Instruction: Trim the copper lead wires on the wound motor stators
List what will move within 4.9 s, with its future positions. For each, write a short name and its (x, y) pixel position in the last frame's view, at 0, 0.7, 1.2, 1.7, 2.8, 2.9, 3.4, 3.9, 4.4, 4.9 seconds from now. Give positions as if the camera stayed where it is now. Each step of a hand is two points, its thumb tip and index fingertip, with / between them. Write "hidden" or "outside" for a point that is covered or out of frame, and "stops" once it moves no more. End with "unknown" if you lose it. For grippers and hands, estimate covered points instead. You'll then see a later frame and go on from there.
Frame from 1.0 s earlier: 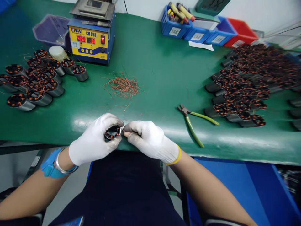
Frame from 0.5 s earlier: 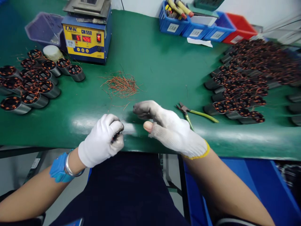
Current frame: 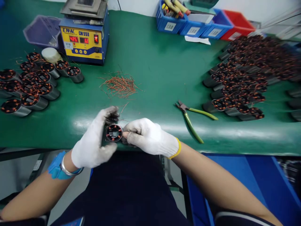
copper-wound motor stator: (114, 133) (129, 158) (120, 164) (116, 163) (106, 126) (107, 125) (106, 125) (107, 124) (108, 125) (103, 127)
green-handled cutting pliers: (190, 115) (190, 115) (190, 115) (190, 115) (190, 115) (190, 115) (182, 116) (135, 142) (133, 140) (130, 135)
left hand: (114, 141)/(117, 113) (114, 181)/(110, 175) (104, 168)/(107, 173) (112, 159)/(124, 139) (106, 123)/(108, 126) (108, 122)/(109, 124) (109, 120)/(109, 122) (110, 119)/(110, 120) (111, 120)/(111, 120) (111, 123)/(105, 113)
right hand: (124, 136)/(130, 143) (135, 155)/(137, 166) (133, 159)/(136, 169) (128, 158)/(138, 167) unknown

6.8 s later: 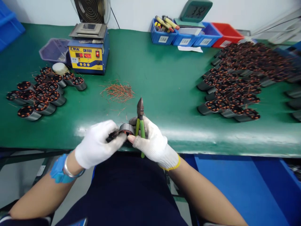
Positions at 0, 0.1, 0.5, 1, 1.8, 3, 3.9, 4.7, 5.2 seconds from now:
copper-wound motor stator: (125, 132) (127, 134) (130, 131) (116, 128) (107, 131) (106, 131) (106, 131) (120, 127) (232, 112)
green-handled cutting pliers: (140, 123) (141, 124) (144, 122) (131, 127) (133, 127) (135, 121) (124, 116) (118, 136) (215, 119)
left hand: (116, 130)/(111, 135) (112, 129)/(108, 135) (119, 129)/(114, 137) (119, 128)/(115, 120) (111, 121)/(111, 107) (109, 121)/(110, 105) (110, 120)/(111, 103) (85, 114)/(73, 92) (155, 130)/(150, 106)
right hand: (126, 137)/(131, 125) (127, 136)/(132, 125) (131, 129)/(135, 122) (121, 130)/(122, 127) (138, 136)/(132, 121) (137, 124)/(127, 115) (127, 114)/(123, 111) (126, 135)/(123, 129) (215, 121)/(222, 113)

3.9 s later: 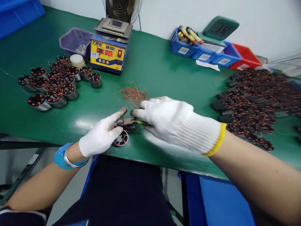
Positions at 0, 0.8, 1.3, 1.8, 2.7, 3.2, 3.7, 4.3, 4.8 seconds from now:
copper-wound motor stator: (120, 137) (132, 134) (242, 137) (234, 139) stops
green-handled cutting pliers: (137, 122) (130, 143) (229, 142) (202, 136) (207, 140) stops
left hand: (128, 127)/(128, 107) (103, 116)/(97, 91) (168, 143)/(165, 116) (151, 156)/(154, 126) (143, 151)/(150, 127) (154, 155)/(157, 128) (160, 166)/(163, 128) (128, 95)/(122, 78) (103, 86)/(99, 78)
right hand: (145, 123)/(139, 118) (141, 145)/(137, 137) (230, 144)/(238, 137) (197, 138)/(211, 129) (200, 68)/(218, 66) (162, 69)/(167, 62) (163, 74)/(166, 70) (148, 103)/(149, 83) (116, 145)/(118, 116)

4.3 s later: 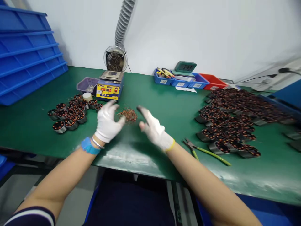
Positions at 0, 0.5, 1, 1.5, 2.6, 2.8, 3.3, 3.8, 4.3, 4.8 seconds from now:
copper-wound motor stator: (101, 108) (102, 108) (102, 125) (115, 148) (121, 152) stops
left hand: (122, 116)/(118, 106) (105, 111)/(102, 107) (109, 126)/(104, 127) (111, 170)/(99, 142) (127, 158)/(121, 130) (127, 158)/(121, 129) (127, 156)/(112, 125) (127, 156)/(114, 125) (125, 156)/(120, 127) (125, 157)/(121, 128)
right hand: (136, 121)/(137, 108) (116, 158)/(116, 133) (119, 138)/(120, 127) (123, 163)/(126, 138) (130, 150)/(132, 152) (135, 148)/(138, 152) (131, 142)/(131, 144) (121, 144)/(123, 145) (133, 145)/(133, 146) (131, 150)/(128, 151)

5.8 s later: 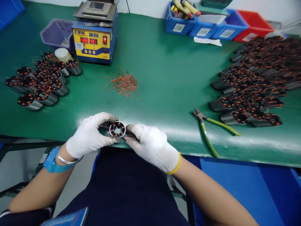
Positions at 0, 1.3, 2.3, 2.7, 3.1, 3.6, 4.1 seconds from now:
copper-wound motor stator: (117, 129) (119, 133) (124, 132) (123, 133) (128, 147) (133, 153) (132, 150)
left hand: (121, 138)/(116, 121) (121, 133)/(127, 129) (124, 132)/(127, 129) (118, 129)/(119, 108) (118, 163)/(136, 147) (132, 148)/(136, 146) (126, 141)/(131, 144)
right hand: (126, 138)/(127, 131) (131, 134)/(128, 135) (126, 134)/(132, 138) (133, 135)/(133, 140) (141, 154)/(142, 157) (147, 155)/(150, 161) (144, 151)/(149, 159)

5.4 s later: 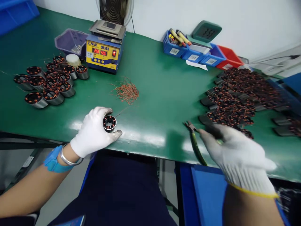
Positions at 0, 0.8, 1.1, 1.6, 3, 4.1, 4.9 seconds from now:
green-handled cutting pliers: (194, 133) (194, 133) (177, 130) (137, 123) (139, 112) (149, 114) (148, 114)
copper-wound motor stator: (109, 122) (111, 115) (110, 114) (110, 115) (124, 129) (132, 129) (132, 130)
left hand: (118, 129)/(113, 112) (115, 112)/(115, 116) (115, 111)/(114, 116) (116, 110)/(115, 115) (120, 134)/(119, 132) (114, 110)/(118, 115) (125, 130)/(123, 131)
right hand: (198, 129)/(203, 128) (189, 147)/(190, 125) (184, 138)/(181, 127) (140, 139)/(133, 131) (128, 130)/(130, 121) (136, 135)/(137, 121) (137, 136)/(136, 121)

